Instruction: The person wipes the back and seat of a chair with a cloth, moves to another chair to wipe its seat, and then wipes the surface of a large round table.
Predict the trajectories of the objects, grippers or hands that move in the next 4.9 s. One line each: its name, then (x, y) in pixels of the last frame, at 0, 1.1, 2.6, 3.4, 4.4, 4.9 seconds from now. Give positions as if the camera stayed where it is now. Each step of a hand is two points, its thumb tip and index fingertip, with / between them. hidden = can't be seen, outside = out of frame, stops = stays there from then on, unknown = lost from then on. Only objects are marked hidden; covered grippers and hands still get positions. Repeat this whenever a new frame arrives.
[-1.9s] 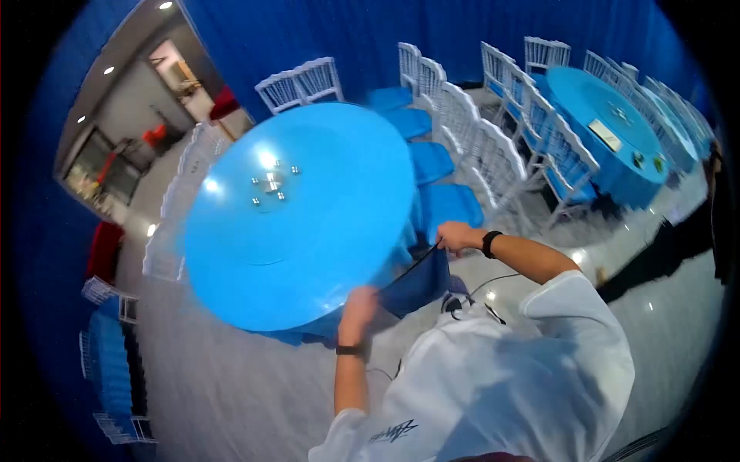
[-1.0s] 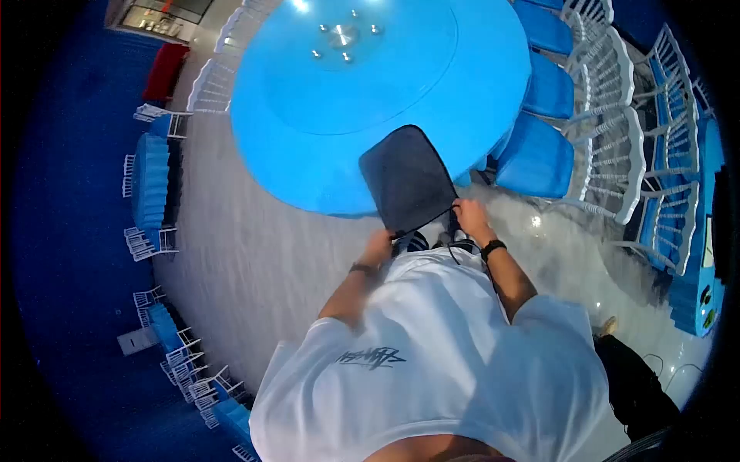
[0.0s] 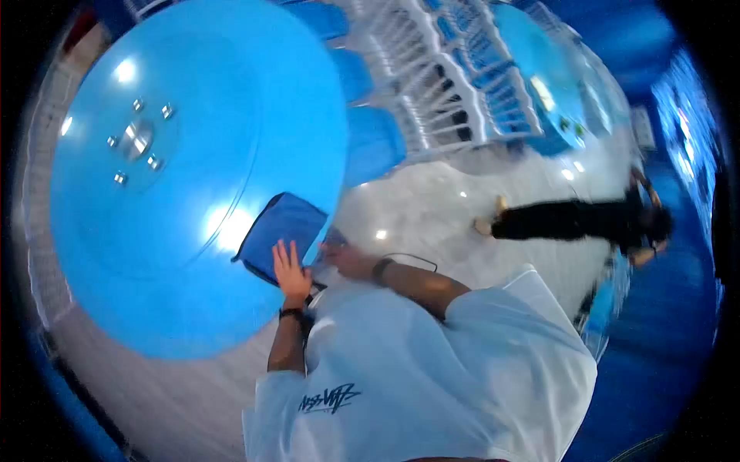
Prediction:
blue and grey cleaning cloth: (281, 234) (280, 233) (303, 166) (314, 107) (308, 115) (282, 172)
left hand: (305, 267)/(294, 242) (283, 273)/(284, 254) (322, 187)/(298, 179) (317, 100)/(306, 86) (310, 109)/(304, 93) (286, 184)/(282, 164)
right hand: (339, 268)/(325, 258) (347, 264)/(347, 260) (315, 182)/(301, 166) (315, 105)/(307, 91) (308, 115)/(305, 98) (284, 189)/(279, 170)

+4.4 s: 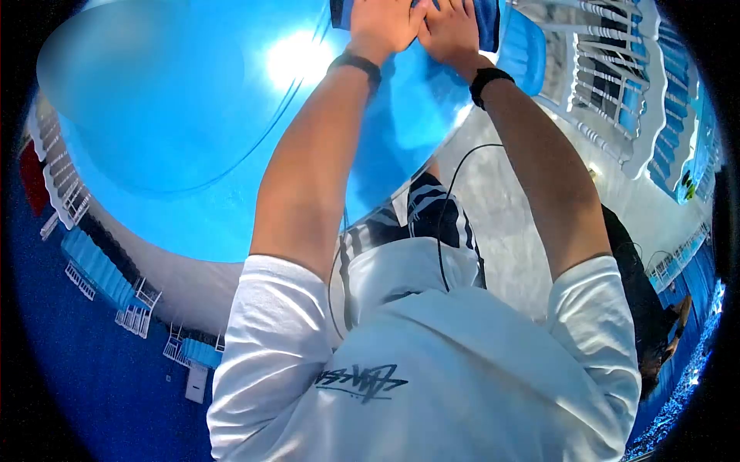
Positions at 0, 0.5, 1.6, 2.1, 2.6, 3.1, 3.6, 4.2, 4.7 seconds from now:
blue and grey cleaning cloth: (416, 12) (343, 104) (449, 284) (420, 368) (434, 330) (463, 398) (479, 352) (489, 376) (498, 376)
left hand: (425, 4)/outside (347, 124)/(346, 91) (428, 275)/(430, 265) (484, 268)/(483, 261) (510, 276)/(510, 271) (516, 295)/(515, 291) (518, 283)/(517, 277) (517, 306)/(516, 303) (526, 315)/(526, 312)
right hand: (417, 11)/outside (341, 129)/(339, 97) (452, 292)/(451, 287) (421, 362)/(419, 359) (432, 335)/(432, 335) (466, 400)/(470, 394) (478, 355)/(479, 352) (488, 380)/(490, 375) (495, 380)/(496, 377)

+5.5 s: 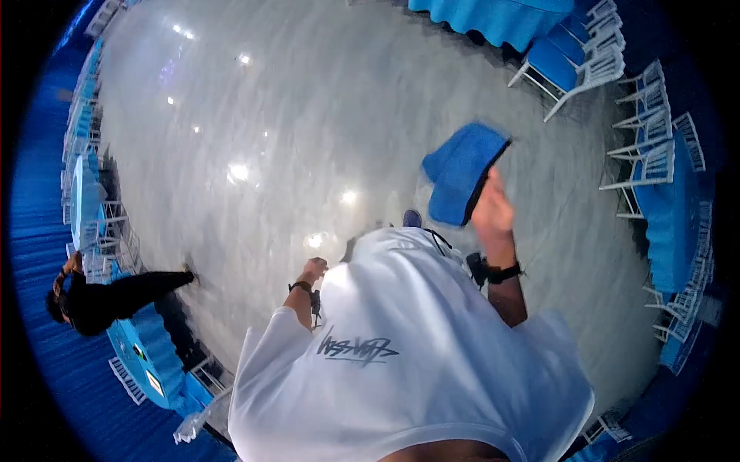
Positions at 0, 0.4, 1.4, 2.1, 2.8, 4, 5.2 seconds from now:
blue and grey cleaning cloth: (462, 173) (479, 58) outside outside outside outside outside
left hand: (325, 265)/(328, 263) (343, 243)/(340, 244) outside outside outside outside outside
right hand: (490, 181)/(476, 156) (520, 63)/(472, 51) outside outside outside outside outside

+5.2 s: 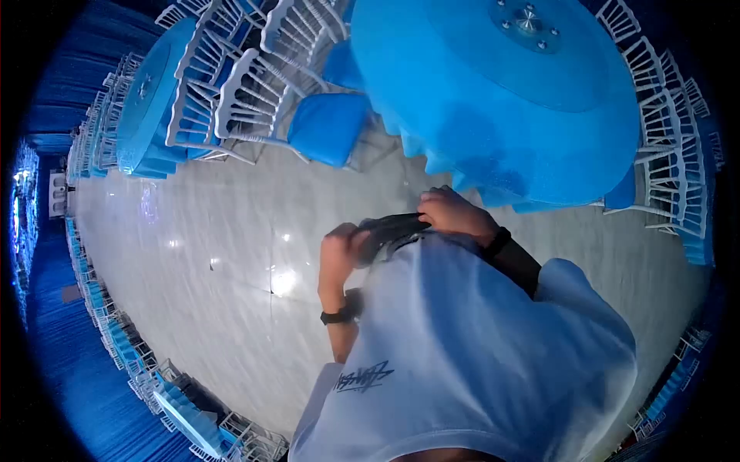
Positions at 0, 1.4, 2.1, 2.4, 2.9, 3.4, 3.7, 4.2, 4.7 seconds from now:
blue and grey cleaning cloth: (391, 231) (505, 134) (507, 138) (507, 144) (509, 144) (507, 141) (511, 143) (543, 159) (512, 162)
left hand: (364, 234)/(357, 237) (482, 113)/(484, 109) (502, 135)/(512, 126) (500, 137)/(509, 127) (502, 138)/(511, 128) (498, 136)/(509, 128) (504, 143)/(515, 130) (552, 160)/(564, 155) (513, 165)/(527, 159)
right hand: (421, 220)/(424, 217) (527, 169)/(529, 164) (503, 141)/(520, 136) (503, 143)/(520, 139) (504, 143)/(520, 139) (506, 141)/(520, 137) (509, 144)/(522, 139) (551, 163)/(564, 164) (520, 166)/(536, 167)

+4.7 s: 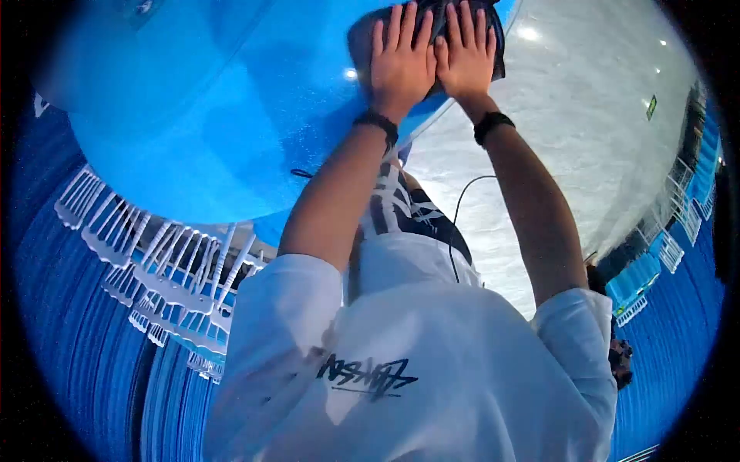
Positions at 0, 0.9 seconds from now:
blue and grey cleaning cloth: (428, 49) (259, 179)
left hand: (433, 48)/(431, 15) (254, 192)/(237, 173)
right hand: (440, 37)/(452, 5) (253, 199)/(241, 171)

